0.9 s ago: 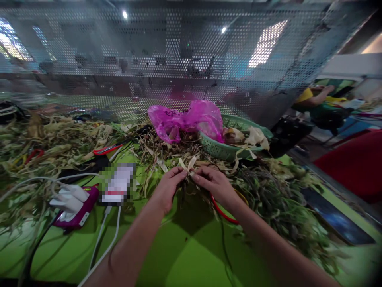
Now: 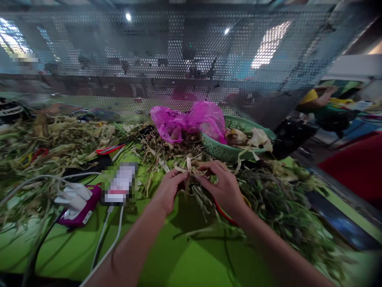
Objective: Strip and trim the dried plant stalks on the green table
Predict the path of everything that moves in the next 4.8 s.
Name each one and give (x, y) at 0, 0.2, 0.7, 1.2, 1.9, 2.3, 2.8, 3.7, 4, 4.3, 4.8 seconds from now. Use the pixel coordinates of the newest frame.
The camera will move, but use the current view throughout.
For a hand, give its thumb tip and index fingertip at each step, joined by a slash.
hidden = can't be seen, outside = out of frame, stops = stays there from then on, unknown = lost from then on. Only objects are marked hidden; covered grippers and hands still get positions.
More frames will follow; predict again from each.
bunch of dried plant stalks with pale husk strip: (192, 177) (188, 178) (190, 177) (193, 177) (192, 175) (192, 178) (190, 177) (198, 177) (198, 177) (202, 179) (203, 175)
left hand: (191, 174)/(189, 174) (190, 173)/(189, 174) (192, 171)/(190, 175) (196, 173)/(193, 176) (192, 170)/(191, 169) (195, 172)/(190, 178) (191, 171)/(191, 173) (200, 177)/(200, 177) (200, 177)/(199, 178) (203, 184)/(201, 179) (202, 177)/(203, 181)
right hand: (200, 176)/(198, 173) (194, 185)/(187, 181) (193, 181)/(190, 183) (194, 178)/(195, 181) (198, 174)/(198, 176) (197, 176)/(201, 181) (196, 184)/(188, 179) (201, 171)/(204, 172) (200, 172)/(200, 173) (207, 165)/(208, 168) (206, 167)/(207, 169)

